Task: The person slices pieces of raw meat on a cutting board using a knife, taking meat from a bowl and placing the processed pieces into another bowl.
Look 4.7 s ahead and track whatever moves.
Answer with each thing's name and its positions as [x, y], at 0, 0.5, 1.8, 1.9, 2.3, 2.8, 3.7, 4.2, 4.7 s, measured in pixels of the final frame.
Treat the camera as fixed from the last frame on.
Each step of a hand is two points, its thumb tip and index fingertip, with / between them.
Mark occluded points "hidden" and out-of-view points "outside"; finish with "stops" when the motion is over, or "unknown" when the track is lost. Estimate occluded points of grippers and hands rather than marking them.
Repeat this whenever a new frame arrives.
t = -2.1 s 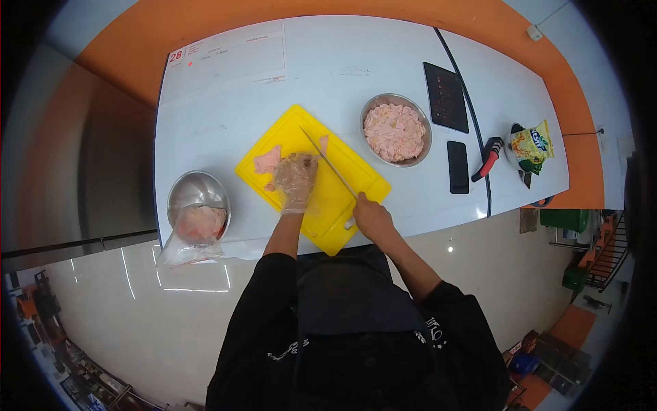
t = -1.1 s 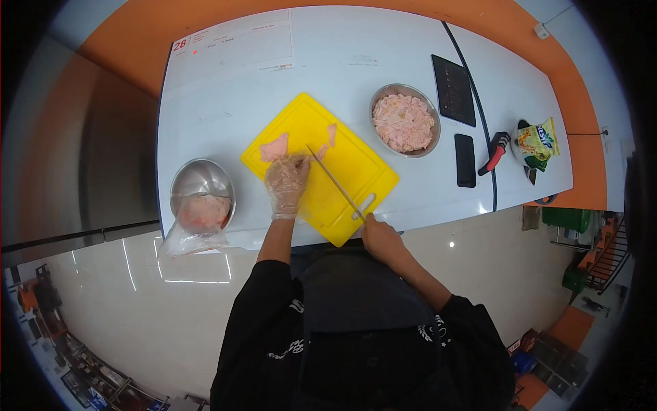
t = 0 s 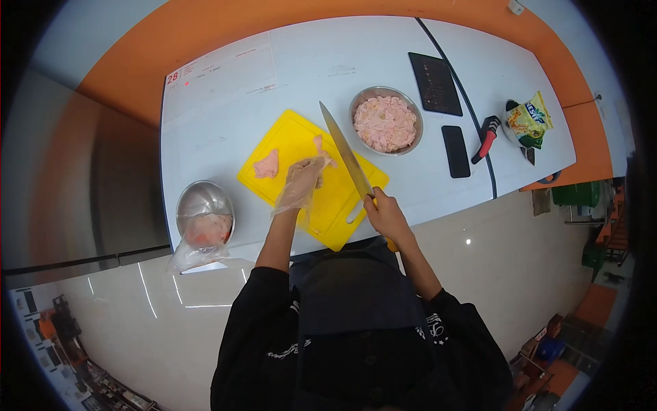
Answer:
chef's knife with yellow handle: [357, 175] [341, 190] [313, 205] [311, 204] [328, 234] [327, 205] [345, 193] [332, 198] [332, 199]
long strip of raw meat: [323, 161] [305, 182] [300, 186] [298, 186] [298, 191] [287, 197] [303, 181] stops
left hand: [323, 160]/[326, 169] [292, 185]/[282, 185] [292, 192]/[288, 189] [291, 191]/[288, 190] [289, 192]/[285, 190] [288, 196]/[276, 185] [303, 180]/[288, 169] [300, 179]/[294, 183] [300, 179]/[289, 174]
right hand: [365, 198]/[370, 200] [356, 213]/[362, 212] [323, 227]/[330, 224] [320, 227]/[327, 224] [341, 263]/[348, 261] [337, 226]/[344, 224] [360, 215]/[364, 215] [348, 216]/[353, 215] [348, 218]/[353, 217]

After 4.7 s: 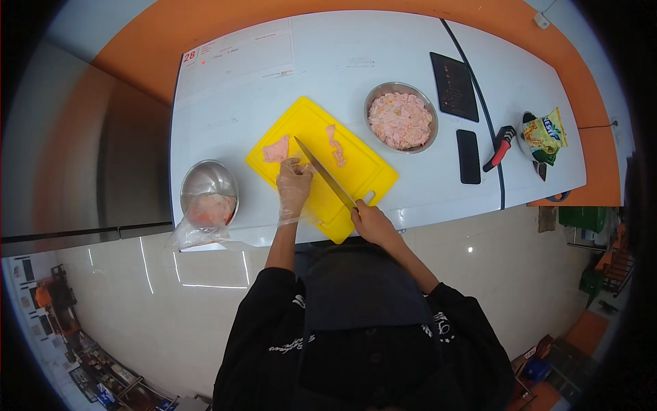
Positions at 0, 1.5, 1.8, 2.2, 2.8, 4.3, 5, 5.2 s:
chef's knife with yellow handle: [339, 191] [320, 177] [329, 195] [330, 194] [353, 190] [369, 204] stops
long strip of raw meat: [307, 170] [316, 172] [319, 170] [315, 174] [322, 172] [331, 190] [353, 133] [389, 106]
left hand: [309, 167]/[298, 161] [307, 175]/[303, 176] [307, 173]/[303, 175] [307, 182]/[303, 181] [312, 179]/[305, 168] [335, 206]/[343, 188] [362, 131]/[362, 131] [383, 94]/[383, 93]
right hand: [353, 212]/[358, 212] [327, 201]/[333, 200] [338, 225]/[344, 223] [338, 220]/[345, 221] [365, 209]/[370, 213] [379, 224]/[384, 231] stops

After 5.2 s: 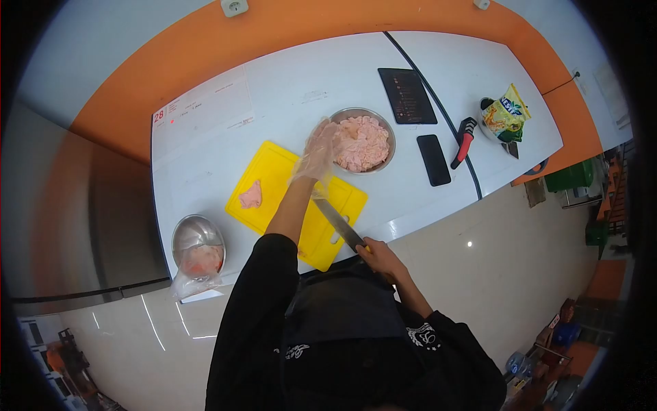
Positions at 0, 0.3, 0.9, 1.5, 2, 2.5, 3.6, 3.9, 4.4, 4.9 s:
chef's knife with yellow handle: [347, 232] [344, 228] [331, 230] [342, 212] [322, 217] [337, 205] [339, 219] [339, 219] [336, 215] [343, 209]
broad flat piece of raw meat: [251, 195] [251, 195] [251, 195] [292, 191] [287, 206] [295, 183] [291, 186] [291, 186] [296, 184] [298, 177]
left hand: [333, 124]/[335, 123] [256, 183]/[251, 175] [262, 188]/[257, 193] [290, 175]/[285, 174] [273, 195]/[270, 193] [288, 179]/[279, 174] [336, 155]/[336, 144] [292, 163]/[285, 152] [302, 175]/[298, 180] [300, 166]/[294, 158]
right hand: [357, 247]/[364, 252] [356, 246]/[361, 251] [347, 247]/[352, 248] [352, 232]/[358, 235] [332, 231]/[336, 232] [344, 226]/[350, 223] [345, 236]/[351, 235] [348, 238]/[353, 235] [345, 234]/[350, 229] [351, 231]/[355, 227]

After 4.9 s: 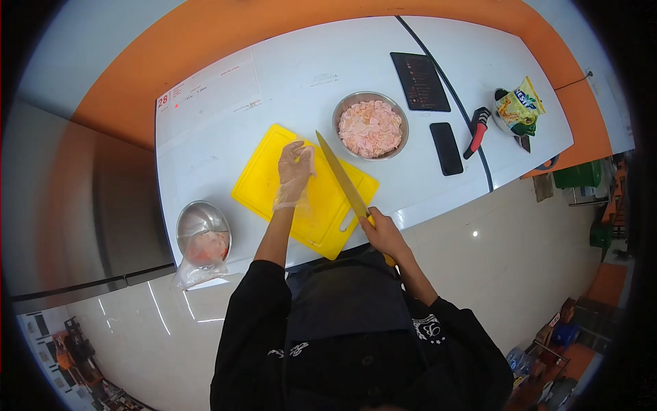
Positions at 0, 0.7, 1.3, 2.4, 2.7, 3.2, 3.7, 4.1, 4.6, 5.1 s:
chef's knife with yellow handle: [353, 196] [331, 196] [334, 190] [307, 201] [289, 195] [303, 204] [363, 247] [381, 232] [380, 226] [363, 218]
broad flat piece of raw meat: [307, 162] [298, 181] [300, 173] [299, 184] [297, 183] [300, 181] [300, 182] [305, 173] [306, 179] [306, 184]
left hand: [309, 151]/[303, 142] [286, 195]/[276, 183] [309, 180]/[310, 175] [276, 184]/[273, 185] [280, 202]/[275, 199] [281, 197]/[276, 199] [293, 204]/[289, 202] [322, 191]/[313, 185] [300, 165]/[288, 156] [305, 174]/[299, 174]
right hand: [361, 219]/[366, 215] [340, 218]/[347, 214] [341, 213]/[347, 212] [314, 219]/[323, 218] [302, 209]/[310, 209] [317, 222]/[323, 221] [382, 263]/[391, 262] [393, 251]/[399, 255] [389, 249]/[393, 251] [373, 238]/[378, 238]

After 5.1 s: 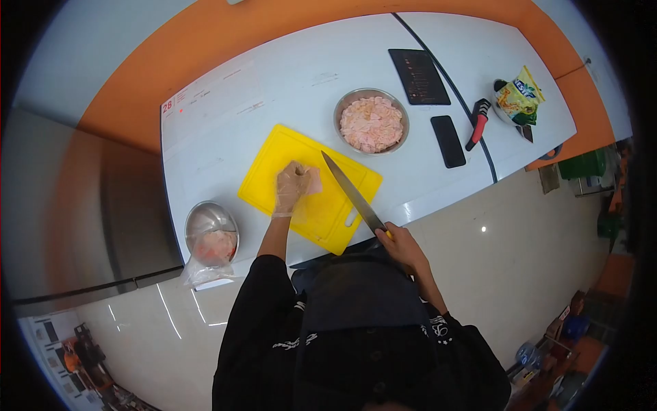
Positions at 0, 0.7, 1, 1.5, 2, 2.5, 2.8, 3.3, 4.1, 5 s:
chef's knife with yellow handle: [366, 212] [357, 190] [336, 195] [312, 177] [371, 232] [368, 213] [368, 205] [327, 196] [335, 218] [382, 212]
broad flat piece of raw meat: [310, 181] [315, 176] [311, 179] [314, 179] [317, 179] [317, 179] [317, 174] [306, 179] [308, 175] [334, 170]
left hand: [308, 171]/[303, 171] [298, 165]/[291, 163] [288, 180]/[282, 178] [300, 178]/[294, 176] [308, 181]/[302, 174] [309, 181]/[305, 175] [306, 169]/[304, 162] [275, 196]/[267, 194] [286, 185]/[281, 186] [335, 165]/[330, 154]
right hand: [377, 231]/[382, 232] [364, 209]/[370, 210] [348, 215]/[354, 215] [328, 199]/[330, 195] [390, 253]/[397, 253] [381, 233]/[387, 235] [379, 224]/[384, 228] [339, 213]/[346, 213] [353, 238]/[357, 233] [393, 233]/[399, 236]

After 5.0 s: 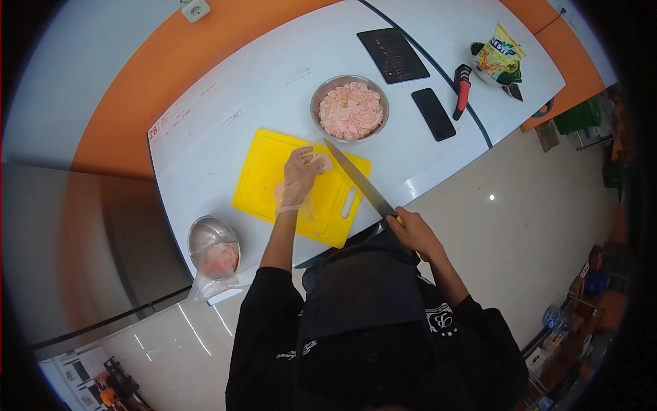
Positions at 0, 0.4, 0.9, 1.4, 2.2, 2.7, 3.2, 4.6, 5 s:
chef's knife with yellow handle: [375, 197] [342, 192] [317, 184] [327, 204] [358, 217] [341, 196] [359, 210] [329, 190] [329, 190]
broad flat piece of raw meat: [320, 163] [312, 181] [310, 182] [311, 183] [295, 186] [286, 191] [291, 202] hidden hidden
left hand: [319, 159]/[313, 149] [304, 184]/[297, 177] [301, 187]/[297, 185] [303, 184]/[297, 180] [286, 194]/[279, 178] [293, 195]/[266, 179] [301, 209]/[294, 188] [286, 160]/[293, 155] [266, 194]/[272, 188]
right hand: [389, 218]/[396, 219] [356, 209]/[363, 208] [331, 206]/[336, 203] [340, 228]/[347, 225] [374, 232]/[372, 233] [359, 206]/[362, 209] [380, 221]/[385, 224] [548, 392]/outside [491, 410]/outside

